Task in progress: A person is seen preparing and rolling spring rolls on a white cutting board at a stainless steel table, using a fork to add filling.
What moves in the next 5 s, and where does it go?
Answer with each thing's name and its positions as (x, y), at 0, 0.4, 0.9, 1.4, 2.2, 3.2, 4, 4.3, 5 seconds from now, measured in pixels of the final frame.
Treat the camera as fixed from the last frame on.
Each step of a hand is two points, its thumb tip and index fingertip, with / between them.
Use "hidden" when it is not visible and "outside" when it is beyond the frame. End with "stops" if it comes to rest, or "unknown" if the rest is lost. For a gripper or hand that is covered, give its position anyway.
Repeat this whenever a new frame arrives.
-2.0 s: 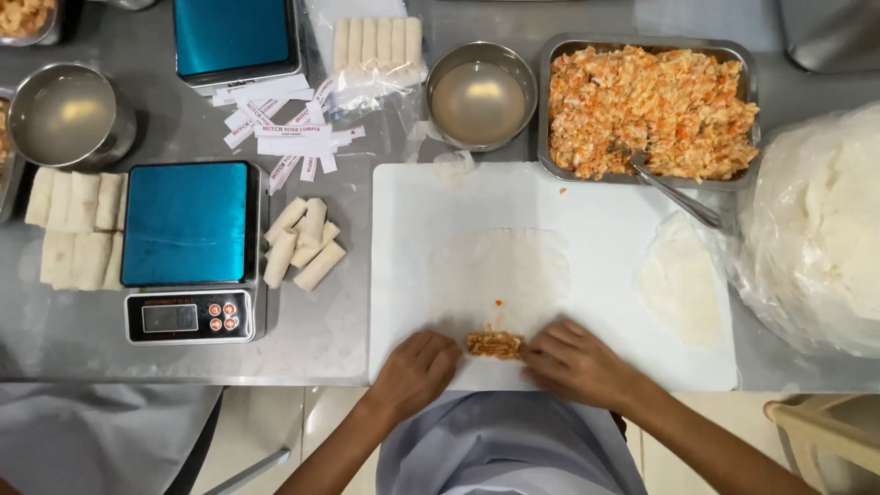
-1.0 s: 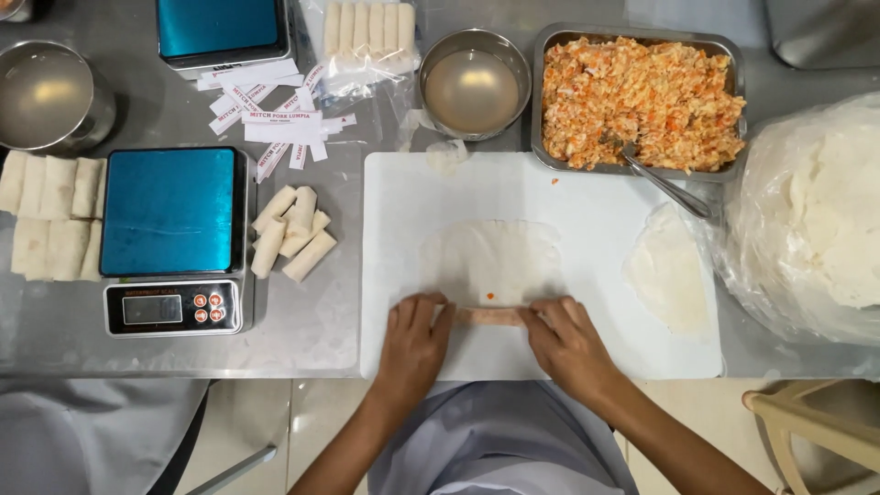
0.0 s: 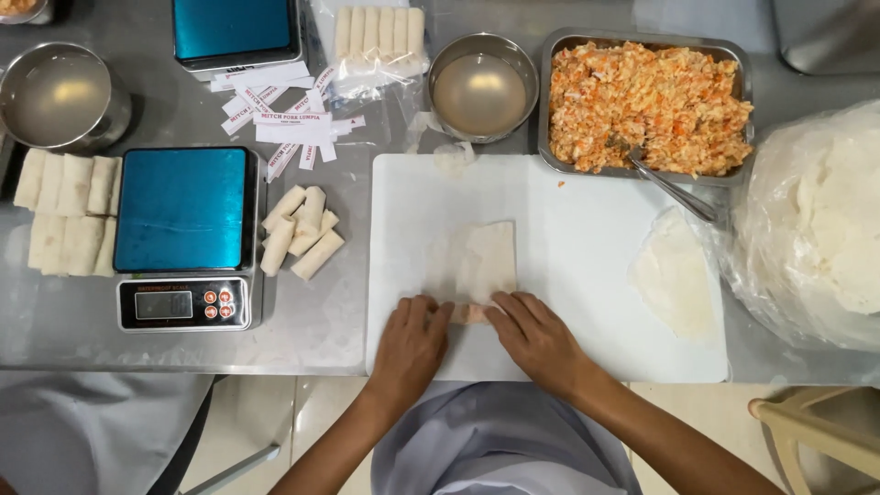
spring roll in thin white wrapper: (477, 279) (489, 271) (493, 271) stops
left hand: (435, 325)/(449, 306) (482, 317)/(490, 311) (494, 318)/(498, 309) (493, 322)/(494, 312) (491, 321)/(499, 307) (501, 321)/(495, 295) stops
right hand: (498, 316)/(485, 310) (498, 317)/(493, 317) (503, 185)/(505, 153) (509, 238)/(509, 169) (494, 284)/(477, 223) (496, 246)/(485, 213) (473, 160)/(473, 168) (465, 174)/(445, 159) (492, 209)/(479, 191)

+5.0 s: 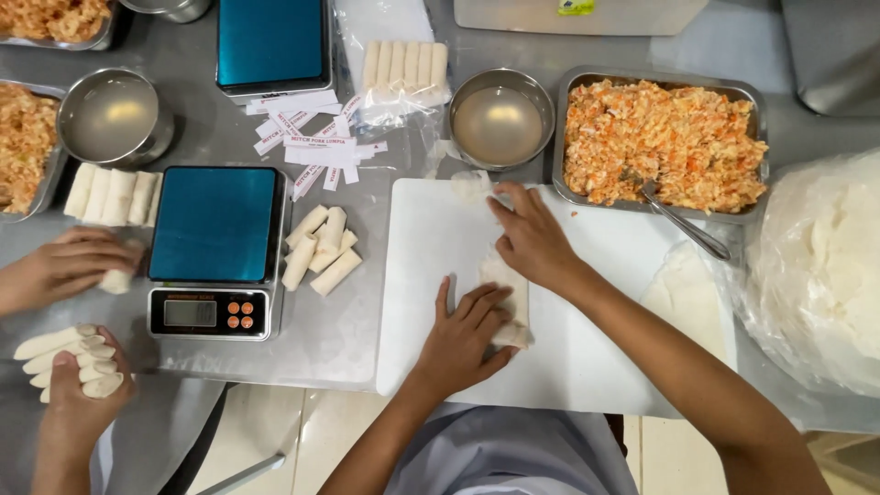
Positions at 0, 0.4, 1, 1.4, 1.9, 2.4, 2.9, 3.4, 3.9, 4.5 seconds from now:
left hand: (517, 347)/(506, 320) (520, 350)/(505, 321) (498, 262)/(502, 260) (460, 185)/(456, 170) (461, 182)/(467, 175) (466, 182)/(465, 181) (459, 193)/(460, 190) (456, 210)/(446, 186) (511, 348)/(503, 300) (516, 354)/(504, 323)
right hand: (505, 235)/(494, 217) (502, 236)/(512, 226) (516, 278)/(518, 263) (557, 275)/(556, 268) (555, 275)/(551, 268) (553, 275)/(551, 270) (552, 274)/(550, 270) (488, 253)/(523, 205) (516, 306)/(505, 252) (507, 298)/(490, 246)

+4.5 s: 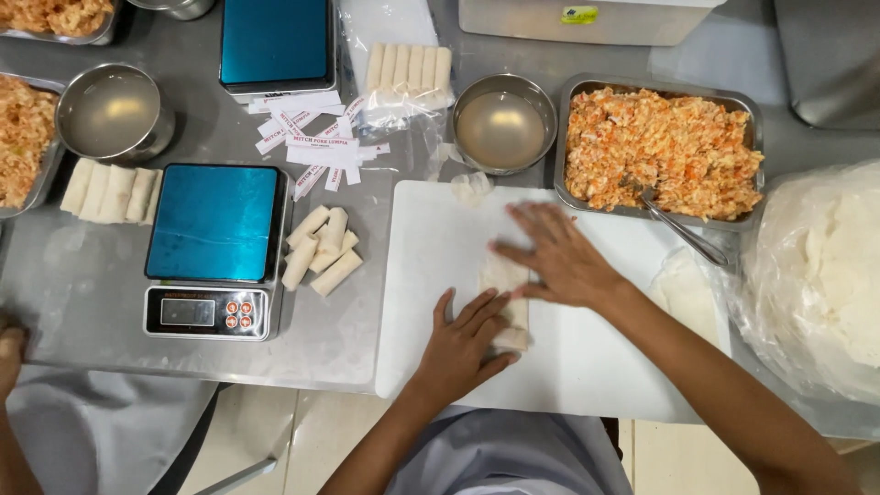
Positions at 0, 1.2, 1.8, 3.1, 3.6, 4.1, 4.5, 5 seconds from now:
spring roll in thin white wrapper: (509, 302) (503, 282) (508, 270) (502, 255) (498, 248) (382, 311) (336, 292) (336, 292)
thin white spring roll wrapper: (686, 296) (686, 296) (686, 296) (686, 296) (686, 296) (686, 296) (685, 305) (646, 298)
left hand: (516, 356)/(504, 324) (497, 321)/(499, 310) (490, 289)/(493, 289) (480, 251)/(484, 246) (493, 248)/(483, 235) (405, 315)/(378, 280) (412, 324)/(402, 300) (490, 339)/(482, 306)
right hand: (508, 300)/(491, 247) (510, 318)/(503, 312) (513, 305)/(510, 300) (523, 254)/(509, 243) (510, 262)/(502, 230) (558, 341)/(551, 306) (637, 345)/(656, 325) (630, 341)/(627, 335)

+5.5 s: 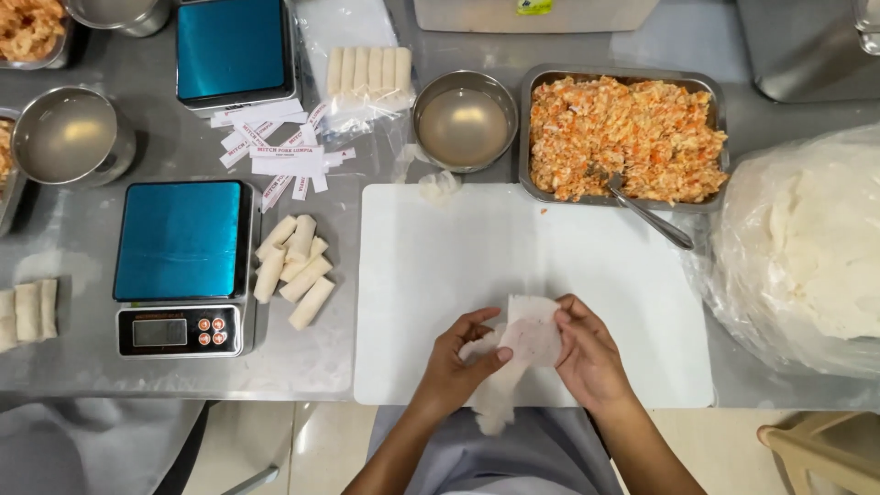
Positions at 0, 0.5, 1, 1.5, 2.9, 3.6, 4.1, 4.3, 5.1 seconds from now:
thin white spring roll wrapper: (520, 344) (469, 289) (451, 290) (456, 303) (446, 351) (446, 306) stops
metal fork: (650, 216) (650, 216) (650, 216) (650, 216) (650, 216) (650, 216) (650, 216) (640, 201) (670, 166)
left hand: (507, 348)/(500, 314) (413, 302)/(424, 296) (494, 362)/(492, 336) (452, 370)/(445, 347) (383, 397)/(363, 385) (453, 329)/(425, 284) (460, 337)/(420, 289) (410, 323)/(400, 295) (376, 320)/(374, 302)
right hand: (561, 315)/(559, 317) (536, 291)/(543, 262) (518, 278)/(516, 243) (467, 180)/(478, 145) (541, 321)/(566, 302) (439, 289)/(428, 250) (510, 250)/(522, 227) (630, 204)/(639, 193) (688, 173)/(695, 176)

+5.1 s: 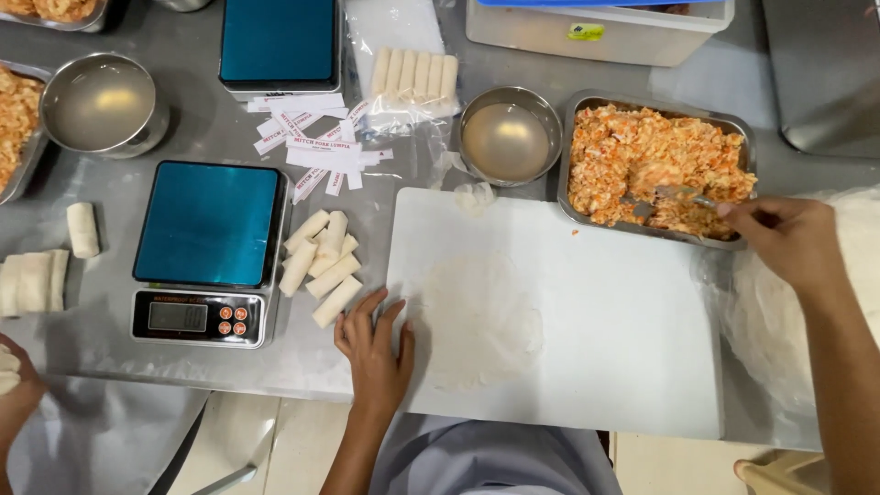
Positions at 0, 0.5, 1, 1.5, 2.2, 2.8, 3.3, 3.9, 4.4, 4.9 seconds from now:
thin white spring roll wrapper: (476, 320) (476, 320) (476, 320) (476, 320) (476, 320) (476, 320) (476, 320) (476, 320) (476, 320) (479, 300)
metal fork: (708, 202) (527, 362) (509, 359) (549, 355) (550, 301) (702, 245) stops
small portion of orange filling: (665, 197) (478, 357) (478, 354) (482, 355) (486, 358) (486, 358) (486, 358) (486, 358) (486, 358) (479, 323)
left hand: (402, 326)/(404, 307) (477, 384)/(441, 320) (478, 384)/(445, 324) (479, 385)/(446, 324) (478, 384)/(458, 340) (444, 381)/(448, 381) (451, 382)/(453, 377) (452, 379)/(455, 372) (450, 379)/(452, 373) (433, 334)/(438, 324)
right hand: (722, 210)/(727, 214) (542, 364)/(543, 360) (535, 360)/(552, 366) (569, 355)/(593, 364) (574, 311)/(581, 310) (569, 267)/(566, 255) (616, 214)/(612, 208) (560, 248)/(558, 219) (638, 252)/(638, 230) (521, 316)/(511, 303)

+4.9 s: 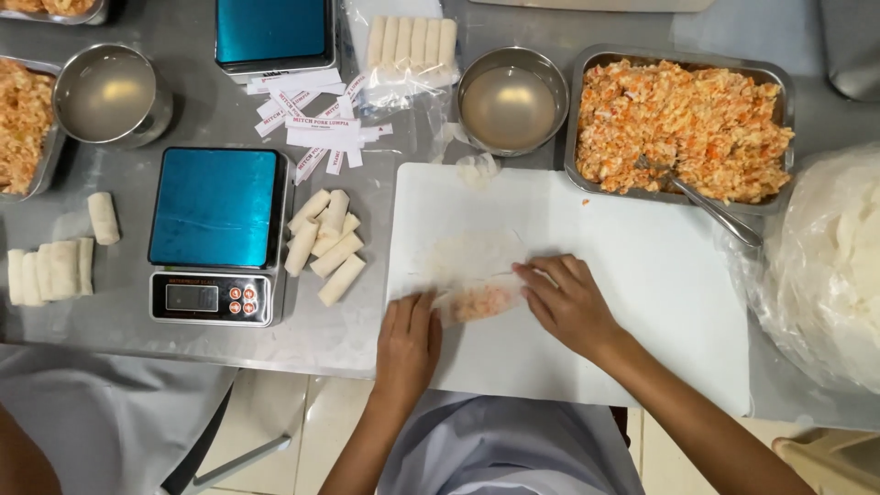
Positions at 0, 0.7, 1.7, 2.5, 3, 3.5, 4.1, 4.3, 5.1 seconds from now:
thin white spring roll wrapper: (477, 279) (476, 282) (467, 284) (478, 272) (469, 271) (456, 273) (473, 270) stops
left hand: (433, 313)/(437, 304) (430, 322)/(432, 299) (440, 333)/(450, 308) (479, 269)/(488, 236) (449, 272)/(454, 253) (434, 314)/(441, 307) (480, 317)/(481, 293) (485, 316)/(482, 282) (497, 321)/(482, 280)
right hand: (524, 294)/(514, 281) (521, 291)/(514, 284) (516, 309)/(499, 304) (482, 313)/(474, 312) (483, 313)/(473, 310) (480, 315)/(468, 309) (503, 167)/(514, 130) (503, 162)/(522, 121) (474, 281)/(456, 226)

